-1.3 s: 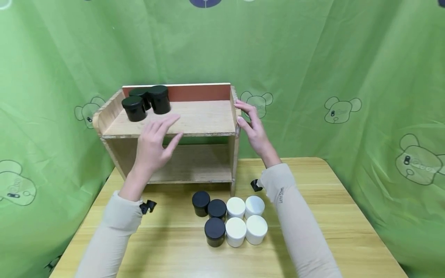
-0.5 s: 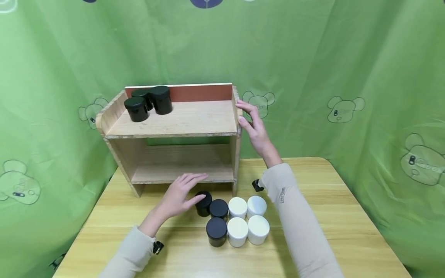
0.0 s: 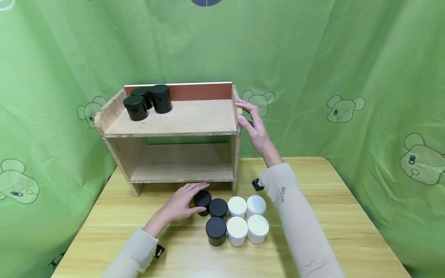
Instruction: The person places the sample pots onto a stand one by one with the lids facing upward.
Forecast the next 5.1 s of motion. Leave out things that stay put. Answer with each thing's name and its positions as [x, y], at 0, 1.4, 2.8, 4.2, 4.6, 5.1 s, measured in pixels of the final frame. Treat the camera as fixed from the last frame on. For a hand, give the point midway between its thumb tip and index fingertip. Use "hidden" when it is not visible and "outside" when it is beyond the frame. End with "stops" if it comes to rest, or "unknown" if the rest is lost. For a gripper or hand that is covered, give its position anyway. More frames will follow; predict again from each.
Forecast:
black lidded sample pot: [203, 202] [204, 203] [200, 188] [191, 165] [186, 152] [182, 139]
left hand: [219, 196] [220, 198] [215, 183] [207, 160] [201, 147] [196, 134]

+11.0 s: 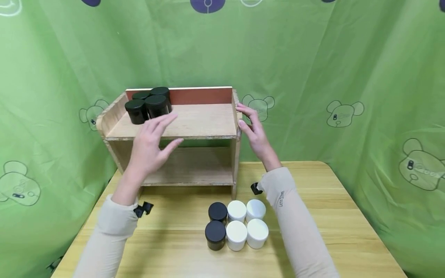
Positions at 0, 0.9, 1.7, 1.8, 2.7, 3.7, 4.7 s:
black lidded sample pot: [216, 235] [216, 235] [217, 237] [217, 236] [216, 238] [214, 233] [208, 207]
left hand: [191, 128] [234, 215] [235, 234] [234, 234] [233, 235] [232, 229] [226, 204]

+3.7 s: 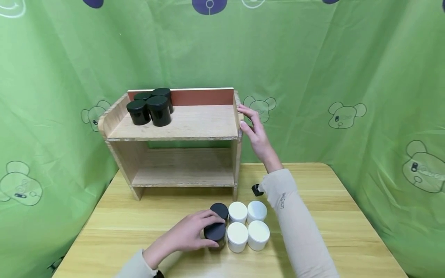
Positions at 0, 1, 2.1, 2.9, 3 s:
black lidded sample pot: [215, 235] [209, 208] [203, 167] [194, 130] [192, 127]
left hand: [233, 231] [227, 205] [219, 162] [211, 124] [210, 120]

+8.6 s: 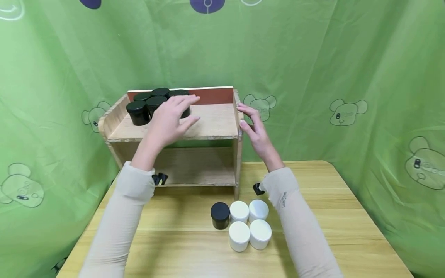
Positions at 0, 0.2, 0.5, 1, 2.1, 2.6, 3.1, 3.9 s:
black lidded sample pot: [220, 215] [220, 215] [220, 215] [220, 215] [221, 216] [221, 216] [220, 214] [221, 201]
left hand: [211, 108] [216, 124] [224, 149] [237, 189] [235, 210] [235, 210] [235, 207] [236, 197]

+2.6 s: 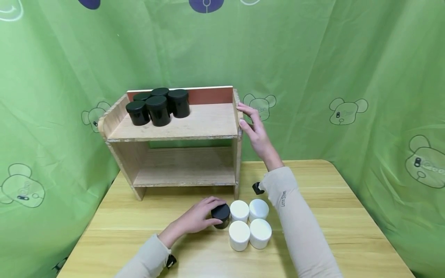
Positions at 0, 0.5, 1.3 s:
black lidded sample pot: [221, 215] [220, 213] [221, 201]
left hand: [235, 210] [235, 207] [236, 196]

